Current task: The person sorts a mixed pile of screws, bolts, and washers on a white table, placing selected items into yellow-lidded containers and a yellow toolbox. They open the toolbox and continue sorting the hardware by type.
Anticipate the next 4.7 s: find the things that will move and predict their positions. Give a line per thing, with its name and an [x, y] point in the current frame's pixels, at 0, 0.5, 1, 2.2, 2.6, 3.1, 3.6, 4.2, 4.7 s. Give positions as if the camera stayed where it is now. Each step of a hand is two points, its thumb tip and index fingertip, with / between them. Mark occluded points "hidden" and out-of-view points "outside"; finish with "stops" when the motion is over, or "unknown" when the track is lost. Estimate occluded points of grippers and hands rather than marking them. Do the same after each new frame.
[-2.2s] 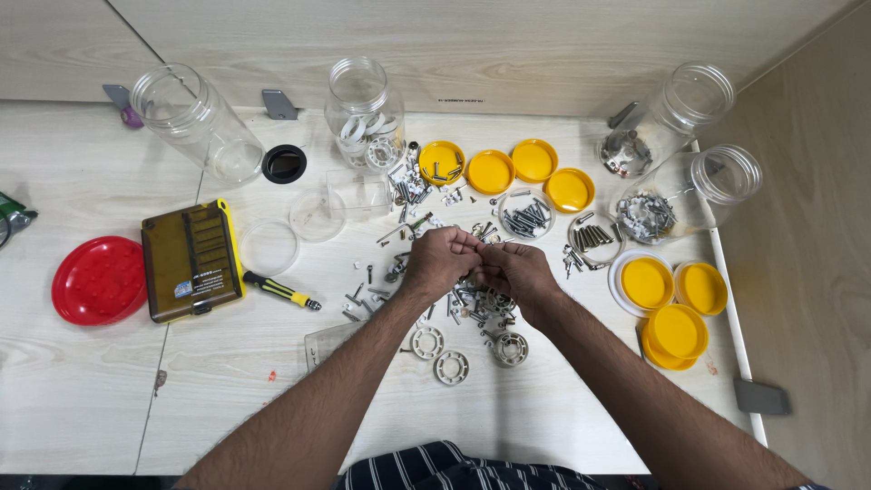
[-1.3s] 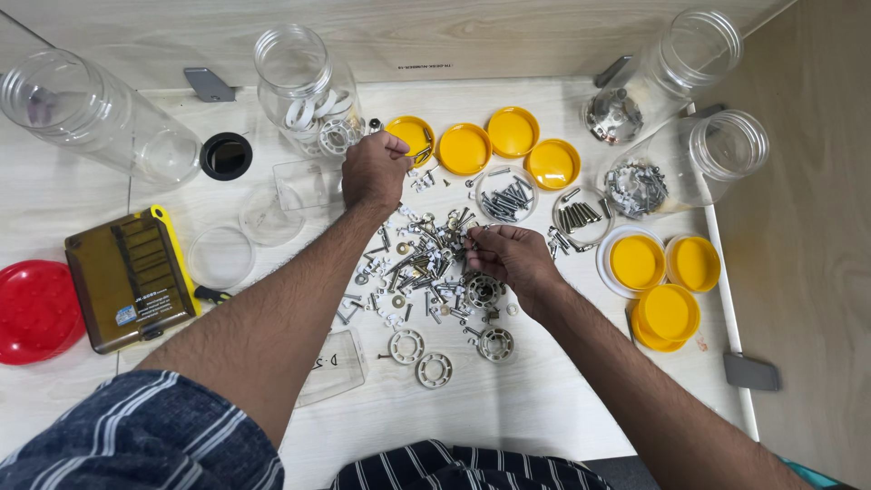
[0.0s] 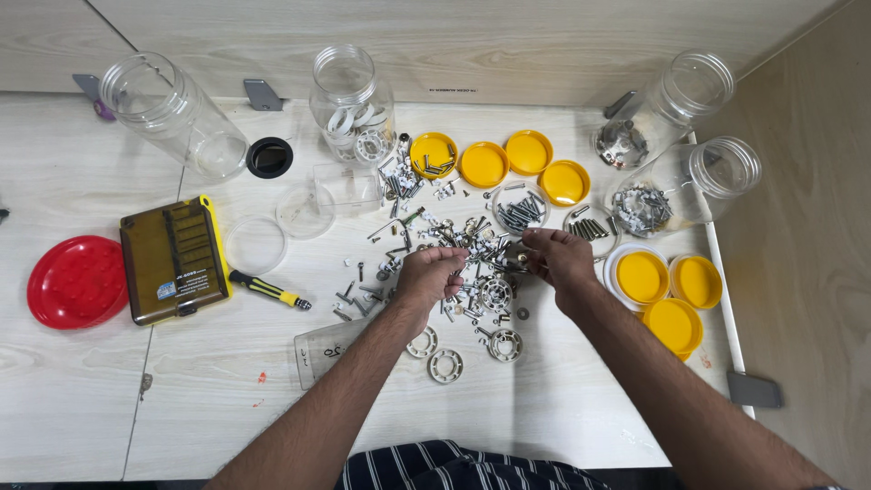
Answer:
left hand: [461, 260]/[467, 258] [460, 260]/[461, 254] [474, 262]/[475, 259] [475, 275]/[471, 248] [463, 282]/[457, 267] [457, 270]/[453, 255] [418, 253]/[407, 235] [430, 301]/[430, 266] [426, 276]/[426, 260]
right hand: [527, 235]/[526, 236] [527, 211]/[531, 212] [490, 271]/[486, 274] [479, 251]/[482, 238] [472, 262]/[482, 255] [478, 252]/[489, 250] [521, 249]/[510, 254] [513, 270]/[513, 259] [502, 286]/[506, 278]

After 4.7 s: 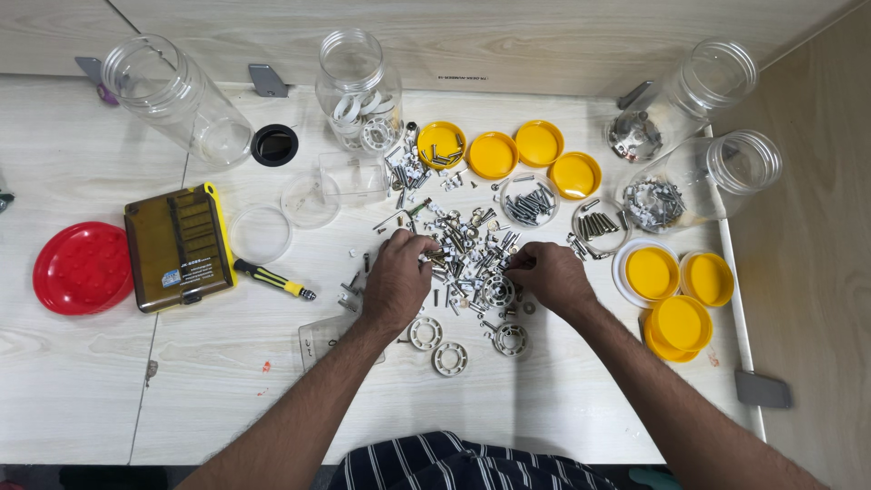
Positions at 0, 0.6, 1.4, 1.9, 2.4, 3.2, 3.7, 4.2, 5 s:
left hand: [432, 267]/[433, 250] [445, 274]/[447, 264] [488, 255]/[480, 246] [455, 185]/[453, 186] [445, 157]/[441, 154] [486, 246]/[487, 244] [484, 238]/[478, 260] [474, 244]/[474, 251] [388, 225]/[383, 217]
right hand: [509, 278]/[514, 270] [506, 281]/[519, 276] [492, 242]/[486, 251] [496, 243]/[483, 232] [509, 237]/[504, 232] [496, 248]/[491, 253] [498, 251]/[498, 258] [529, 227]/[527, 231] [510, 244]/[508, 241]

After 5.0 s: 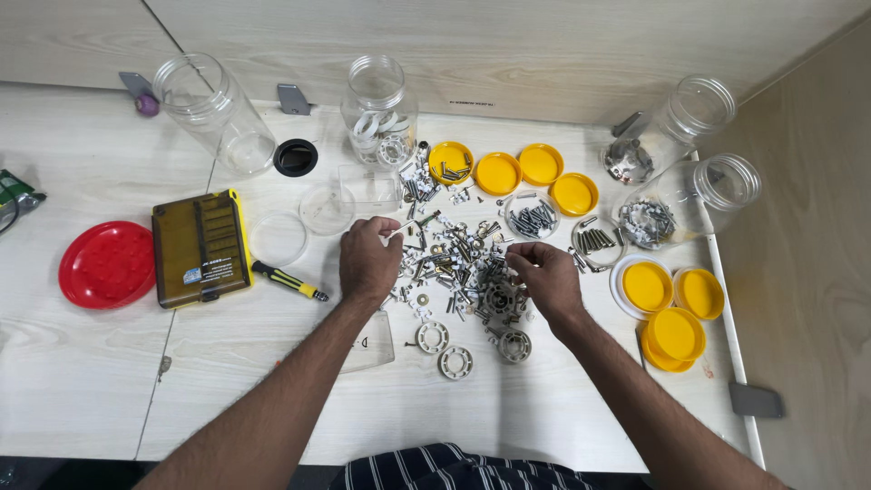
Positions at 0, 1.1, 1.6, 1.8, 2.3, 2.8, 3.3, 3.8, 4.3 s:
yellow toolbox with smoky lid: hidden [192, 249] [191, 248] [189, 241] [213, 233] [312, 255] [355, 285] [347, 254] [338, 271]
yellow and black screwdriver: [288, 280] [288, 280] [288, 280] [288, 280] [288, 280] [288, 280] [288, 280] [305, 298] [234, 288]
left hand: [399, 238]/[395, 231] [246, 249]/[174, 205] [244, 249]/[163, 202] [243, 242]/[163, 195] [273, 233]/[194, 178] [367, 252]/[297, 209] [331, 240]/[329, 225] [303, 238]/[295, 213] [293, 304]/[294, 296]
right hand: [509, 258]/[508, 256] [345, 282]/[352, 271] [350, 280]/[355, 270] [343, 288]/[350, 274] [323, 345]/[306, 296] [337, 280]/[351, 263] [397, 286]/[388, 301] [388, 260]/[378, 269] [378, 279]/[370, 289]

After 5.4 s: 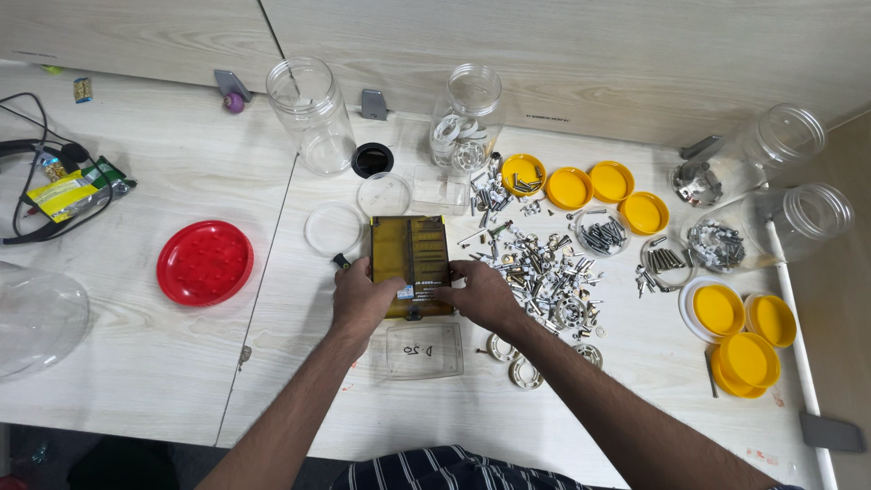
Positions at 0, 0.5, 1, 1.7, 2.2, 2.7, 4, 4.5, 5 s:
yellow toolbox with smoky lid: [411, 267] [416, 266] [402, 268] [398, 266] [394, 251] [397, 246] [397, 247] [393, 249] [384, 266]
left hand: [402, 285]/[373, 271] [384, 308]/[377, 268] [393, 329]/[357, 279] [404, 323]/[355, 271] [391, 305]/[350, 260] [391, 309]/[353, 244] [397, 298]/[358, 252] [393, 299]/[352, 264] [360, 300]/[341, 282]
right hand: [437, 294]/[447, 287] [442, 306]/[446, 276] [435, 291]/[436, 290] [430, 283]/[439, 296] [426, 288]/[438, 301] [425, 279]/[429, 284] [419, 290]/[433, 280] [417, 278]/[429, 288] [421, 241]/[432, 240]

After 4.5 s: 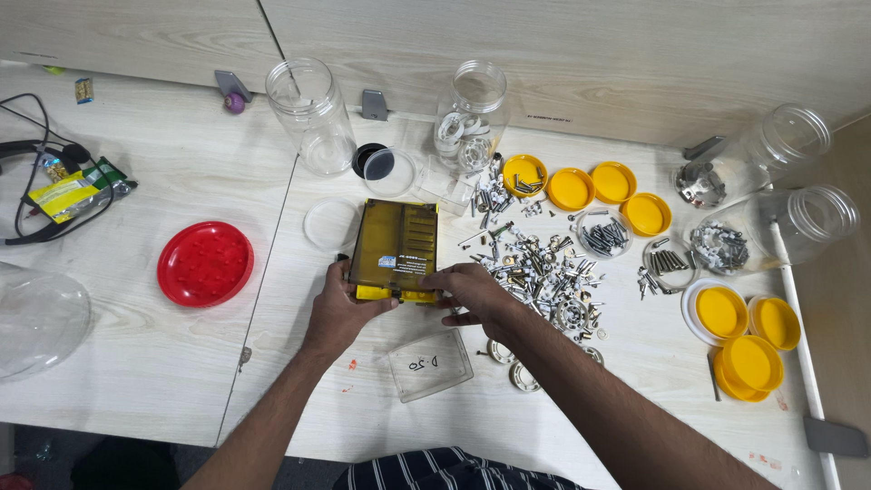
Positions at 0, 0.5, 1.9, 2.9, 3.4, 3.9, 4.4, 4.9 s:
yellow toolbox with smoky lid: [395, 250] [385, 268] [386, 259] [387, 257] [370, 233] [356, 230] stops
round clear plastic lid: [331, 226] [331, 226] [331, 226] [331, 226] [299, 251] [298, 257] [424, 227] [426, 227]
left hand: [394, 301]/[353, 266] [362, 302]/[343, 284] [369, 234]/[356, 226] [347, 250]/[338, 240] [334, 272]/[328, 273] [329, 277]/[317, 277] [434, 258]/[428, 254] [427, 267]/[425, 237]
right hand: [419, 280]/[431, 290] [423, 244]/[434, 242] [419, 309]/[418, 279] [431, 335]/[425, 282] [434, 298]/[415, 260] [419, 289]/[404, 245] [449, 250]/[453, 227] [485, 274]/[486, 249]

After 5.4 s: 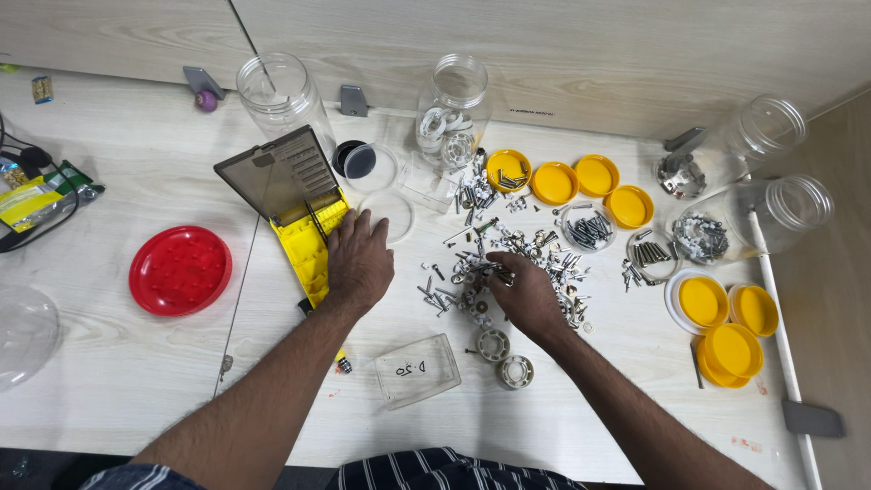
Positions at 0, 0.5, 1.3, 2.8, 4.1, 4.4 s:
left hand: [391, 252]/[380, 221] [446, 311]/[440, 270] [443, 267]/[439, 263] [340, 255]/[329, 257] [363, 292]/[334, 254] [408, 283]/[396, 267]
right hand: [491, 282]/[491, 259] [505, 307]/[511, 273] [469, 266]/[478, 256] [457, 307]/[450, 290] [465, 296]/[465, 288] [489, 287]/[485, 278]

